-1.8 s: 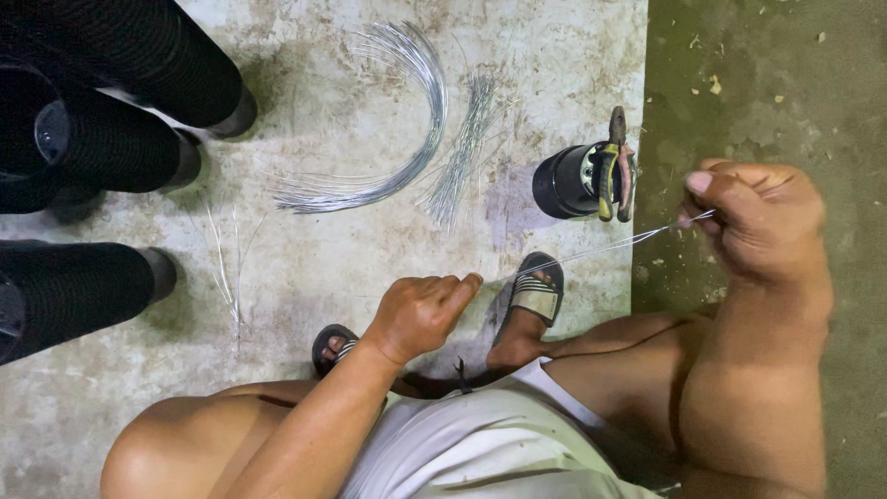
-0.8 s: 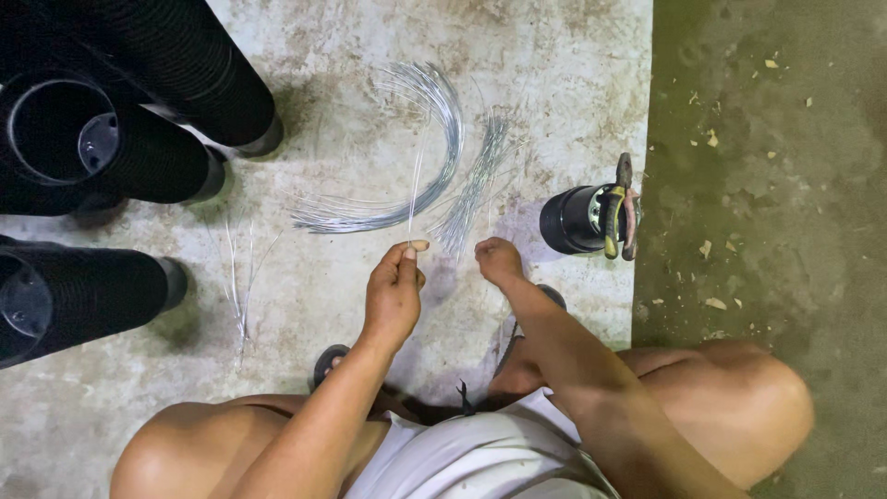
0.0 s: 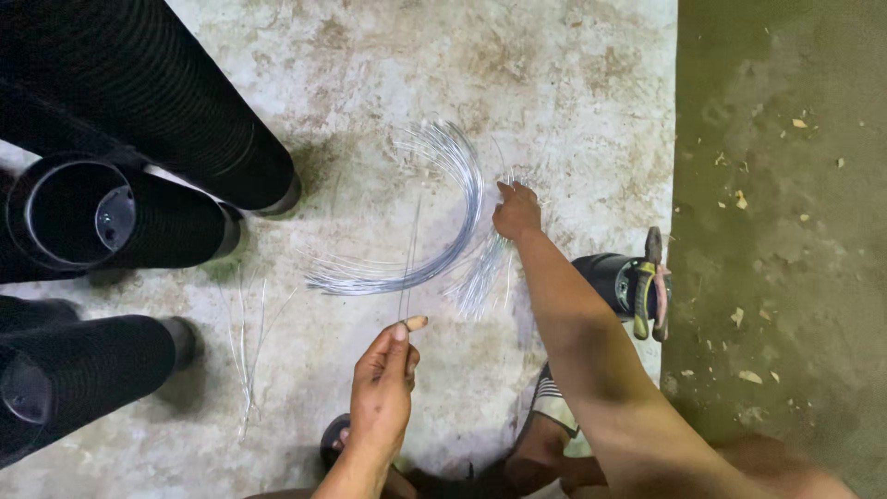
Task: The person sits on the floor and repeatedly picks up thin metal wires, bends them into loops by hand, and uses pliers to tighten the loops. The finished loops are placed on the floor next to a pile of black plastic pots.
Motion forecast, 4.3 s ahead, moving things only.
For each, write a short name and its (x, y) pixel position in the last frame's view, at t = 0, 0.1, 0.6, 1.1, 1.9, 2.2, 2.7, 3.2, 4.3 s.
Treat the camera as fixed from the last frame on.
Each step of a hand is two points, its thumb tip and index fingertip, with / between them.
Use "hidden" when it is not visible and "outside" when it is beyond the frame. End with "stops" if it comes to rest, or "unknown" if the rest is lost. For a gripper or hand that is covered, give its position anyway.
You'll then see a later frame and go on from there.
long silver wire strands with hooked end: (412, 249) (419, 225) (419, 214) (406, 213) (401, 207) (395, 204) (407, 223) (408, 234) (441, 274)
short thin silver wire: hidden hidden hidden hidden (489, 300) (489, 288) (500, 301) (506, 309) (443, 364)
left hand: (402, 329)/(424, 320) (400, 326)/(422, 319) (401, 321)/(424, 311) (400, 313)/(416, 298) (395, 326)/(412, 310) (394, 321)/(409, 304) (402, 323)/(418, 307) (405, 329)/(422, 313) (434, 336)/(456, 324)
right hand: (498, 205)/(500, 180) (501, 206)/(502, 182) (524, 168)/(526, 155) (555, 181)/(550, 169) (475, 313)/(482, 321) (481, 313)/(482, 306) (502, 342)/(495, 331) (508, 348)/(501, 338) (447, 373)/(444, 374)

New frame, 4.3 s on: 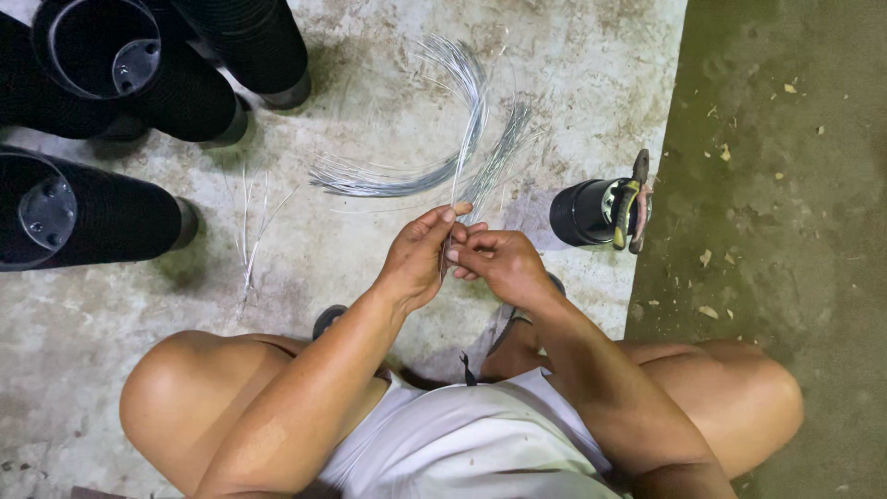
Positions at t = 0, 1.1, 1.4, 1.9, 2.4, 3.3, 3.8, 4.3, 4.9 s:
long silver wire strands with hooked end: (460, 159) (542, 209) (531, 227) (467, 245) (426, 257) (432, 265) (409, 265) (408, 266) (429, 262)
left hand: (448, 214)/(468, 211) (478, 260)/(492, 275) (468, 269)/(480, 286) (505, 240)/(500, 221) (485, 254)/(503, 221) (496, 243)/(494, 242) (492, 248)/(498, 235) (491, 253)/(503, 234) (491, 253)/(493, 247)
right hand: (455, 253)/(451, 258) (635, 160)/(622, 160) (627, 183)/(625, 183) (509, 227)/(509, 228) (512, 236)/(515, 243) (507, 246)/(510, 251) (531, 240)/(513, 239) (533, 241)/(525, 240) (527, 242)/(516, 241)

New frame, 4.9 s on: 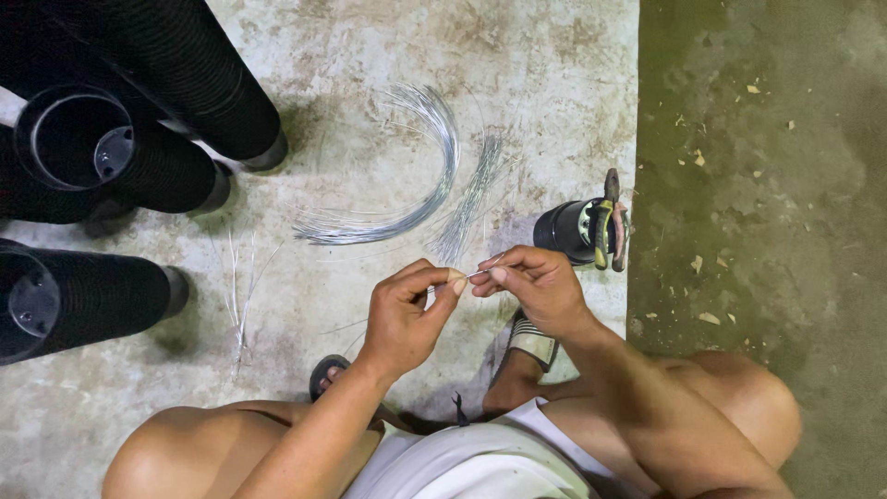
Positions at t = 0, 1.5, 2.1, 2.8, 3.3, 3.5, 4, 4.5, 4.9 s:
long silver wire strands with hooked end: (402, 302) (419, 306) (384, 296) (404, 304) (384, 304) (387, 308) (424, 326) (382, 306) (384, 310)
left hand: (459, 288)/(462, 282) (463, 305)/(464, 304) (455, 291)/(454, 283) (457, 303)/(460, 295) (450, 285)/(451, 275) (455, 287)/(456, 281) (466, 328)/(474, 323) (453, 300)/(456, 290) (449, 300)/(451, 292)
right hand: (499, 271)/(487, 270) (476, 292)/(472, 295) (476, 298)/(477, 290) (477, 303)/(470, 307) (472, 301)/(469, 292) (477, 297)/(481, 293) (485, 312)/(487, 313) (479, 299)/(471, 309) (489, 323)/(495, 298)

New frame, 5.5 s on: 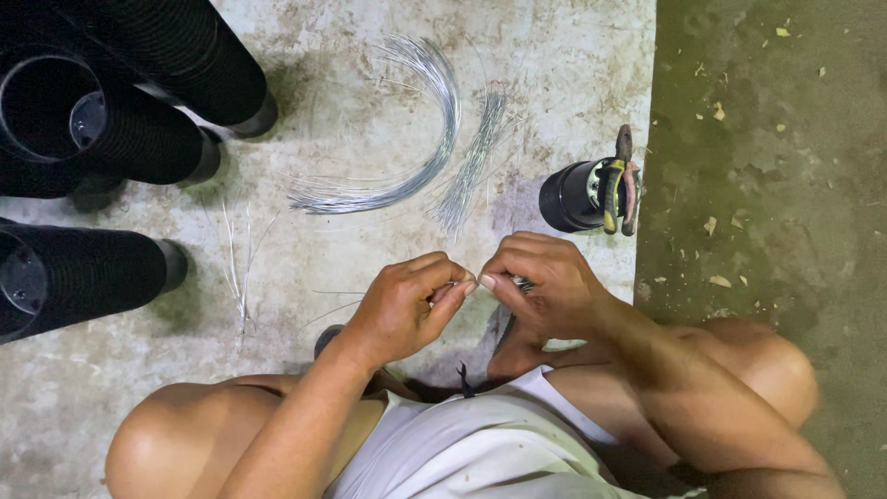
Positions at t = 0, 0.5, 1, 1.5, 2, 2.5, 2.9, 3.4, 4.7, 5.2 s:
long silver wire strands with hooked end: (395, 288) (383, 287) (383, 288) (382, 292) (395, 293) (399, 302) (400, 291) (540, 216) hidden hidden
pliers with yellow and pink handles: (621, 176) (621, 176) (621, 176) (621, 176) (621, 176) (621, 176) (621, 176) (621, 176) (602, 163) (604, 144)
left hand: (469, 290)/(463, 286) (461, 301)/(467, 288) (462, 295)/(457, 289) (463, 309)/(463, 301) (460, 288)/(456, 287) (459, 287)/(460, 286) (468, 289)/(467, 287) (422, 247)/(418, 225) unknown
right hand: (484, 285)/(488, 278) (480, 276)/(481, 289) (481, 294)/(478, 277) (486, 308)/(487, 314) (479, 294)/(486, 280) (481, 290)/(483, 279) (505, 279)/(521, 293) (567, 213)/(562, 226) (584, 206)/(624, 172) (599, 161)/(607, 160)

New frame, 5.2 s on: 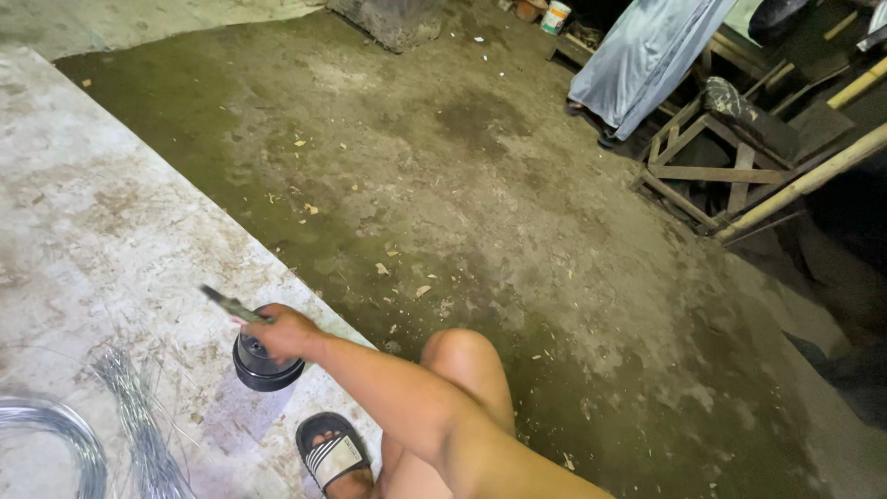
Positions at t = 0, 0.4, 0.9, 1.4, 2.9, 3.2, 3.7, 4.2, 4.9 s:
long silver wire strands with hooked end: hidden hidden (122, 432) (127, 396) (36, 457) outside (34, 447) (25, 449) (2, 472)
pliers with yellow and pink handles: (243, 312) (142, 407) (166, 445) (177, 404) outside outside outside outside outside
right hand: (244, 330)/(257, 319) (167, 471)/(147, 434) outside/(148, 487) (151, 491)/(145, 466) outside outside outside outside outside

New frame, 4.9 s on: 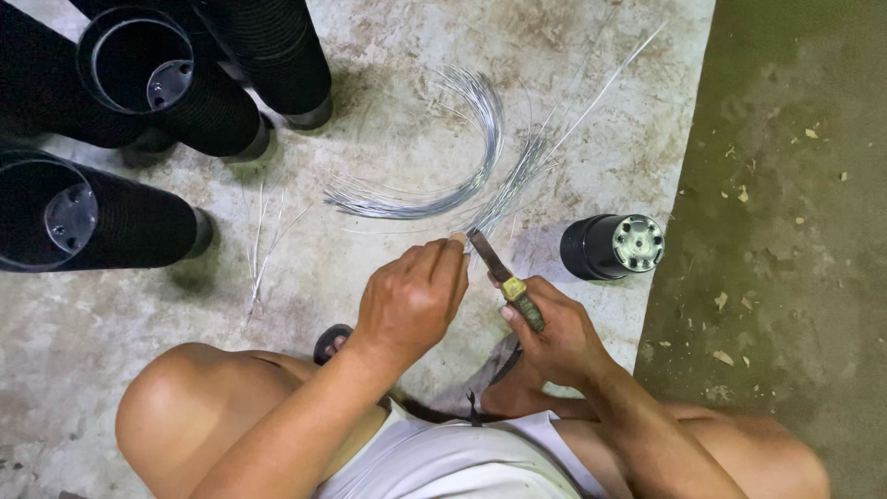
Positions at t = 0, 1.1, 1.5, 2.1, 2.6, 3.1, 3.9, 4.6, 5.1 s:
long silver wire strands with hooked end: (543, 159) (532, 153) (523, 157) (511, 169) (511, 188) (509, 204) (525, 193) (532, 178) (519, 209)
pliers with yellow and pink handles: (509, 283) (502, 289) (502, 290) (504, 293) (508, 294) (504, 295) (504, 296) (568, 229) (648, 224)
left hand: (459, 265)/(455, 240) (454, 259)/(452, 254) (452, 261)/(446, 262) (456, 262)/(453, 260) (457, 257)/(460, 260) (461, 261)/(462, 273) (461, 259)/(469, 273) (464, 252)/(482, 248) (484, 261)/(494, 259)
right hand: (507, 312)/(502, 292) (499, 325)/(495, 315) (501, 322)/(500, 302) (502, 325)/(498, 302) (505, 324)/(494, 301) (501, 327)/(494, 310) (501, 328)/(490, 310) (560, 261)/(573, 261) (628, 246)/(656, 243)

